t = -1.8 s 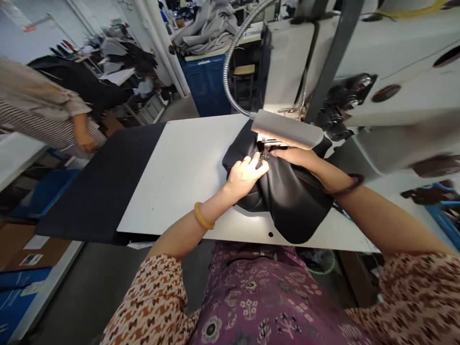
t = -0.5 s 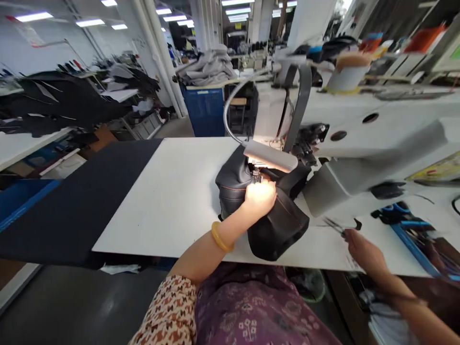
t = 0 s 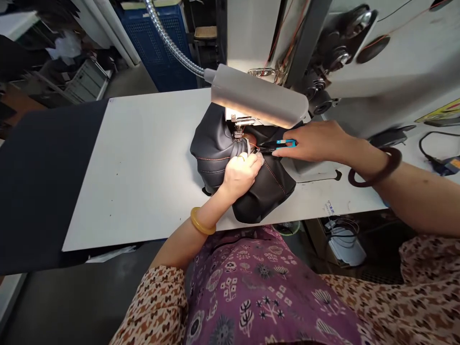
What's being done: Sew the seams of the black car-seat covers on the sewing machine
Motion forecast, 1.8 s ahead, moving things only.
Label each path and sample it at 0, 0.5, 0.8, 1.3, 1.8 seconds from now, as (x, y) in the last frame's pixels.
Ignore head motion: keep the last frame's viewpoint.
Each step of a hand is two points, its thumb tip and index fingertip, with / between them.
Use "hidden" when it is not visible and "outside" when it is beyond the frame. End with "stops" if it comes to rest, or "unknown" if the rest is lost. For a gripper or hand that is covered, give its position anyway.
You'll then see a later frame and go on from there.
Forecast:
blue thread snips: (279, 145) (301, 180) (309, 193) (315, 201) (315, 201)
left hand: (256, 162)/(259, 156) (259, 161)/(262, 159) (270, 147)/(281, 142) (251, 199)/(252, 194) unknown

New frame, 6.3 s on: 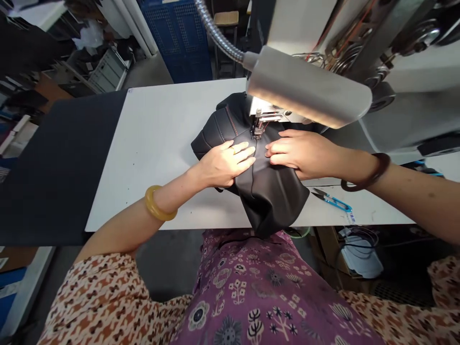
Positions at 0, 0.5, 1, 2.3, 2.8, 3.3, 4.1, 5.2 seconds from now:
black leather car-seat cover: (255, 168) (259, 166) (261, 161) (258, 162) (259, 155) (258, 153) (254, 154) (249, 149)
left hand: (238, 170)/(254, 161) (234, 164)/(250, 158) (234, 158)/(249, 154) (232, 171)/(249, 165) (231, 159)/(247, 148) (239, 173)/(260, 164) (241, 167)/(244, 164) (237, 164)/(244, 160)

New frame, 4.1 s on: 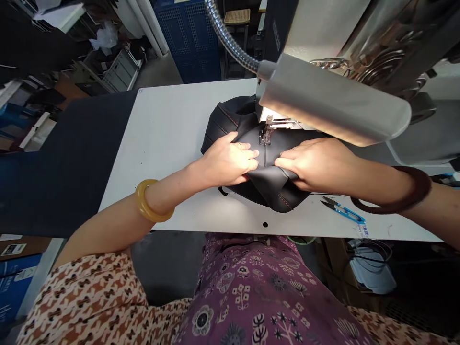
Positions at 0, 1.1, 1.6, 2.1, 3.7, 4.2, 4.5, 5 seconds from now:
black leather car-seat cover: (262, 159) (256, 153) (249, 149) (253, 149) (277, 166) (272, 168) (269, 165) (264, 159)
left hand: (247, 171)/(251, 169) (243, 168)/(251, 165) (241, 164)/(242, 170) unknown
right hand: (289, 172)/(288, 172) (269, 177)/(280, 175) (257, 166)/(264, 169) (267, 170)/(274, 164) unknown

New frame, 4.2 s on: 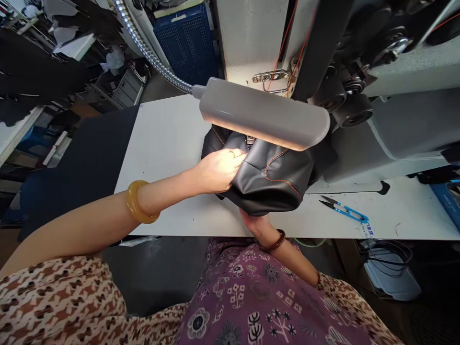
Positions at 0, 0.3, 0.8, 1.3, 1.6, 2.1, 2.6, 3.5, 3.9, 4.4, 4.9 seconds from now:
black leather car-seat cover: (260, 171) (257, 168) (250, 162) (247, 162) (246, 162) (249, 163) (247, 165) (245, 169) (247, 166) stops
left hand: (232, 173)/(238, 169) (229, 171)/(235, 168) (235, 173)/(247, 160) (240, 168)/(248, 154) (242, 163)/(248, 154) (237, 162)/(245, 157) (244, 162)/(250, 159) (207, 180)/(195, 193) (240, 156)/(240, 163) (239, 154)/(242, 163) (241, 161)/(243, 158)

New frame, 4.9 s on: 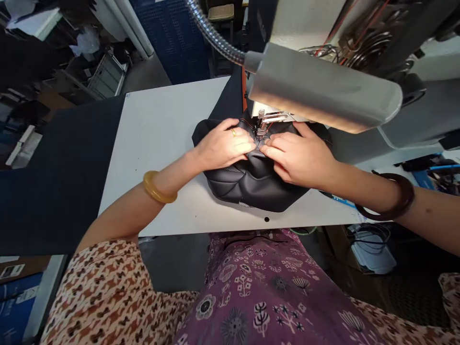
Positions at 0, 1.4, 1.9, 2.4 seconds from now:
black leather car-seat cover: (255, 158) hidden (247, 150) (248, 146)
left hand: (250, 153)/(251, 151) (221, 137)/(220, 123) (200, 153)/(196, 161) (253, 160)/(251, 155)

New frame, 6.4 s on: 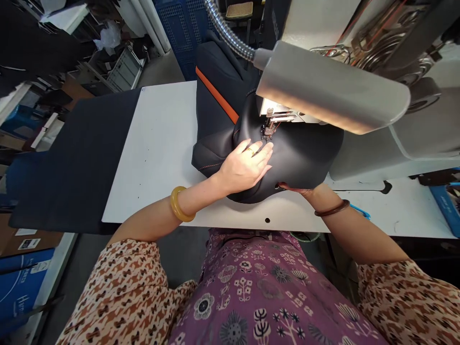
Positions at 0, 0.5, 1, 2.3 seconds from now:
black leather car-seat cover: (255, 139) (256, 139) (256, 138) (253, 130)
left hand: (269, 167)/(271, 153) (269, 166)/(270, 150) (247, 196)/(266, 158) (252, 162)/(268, 148)

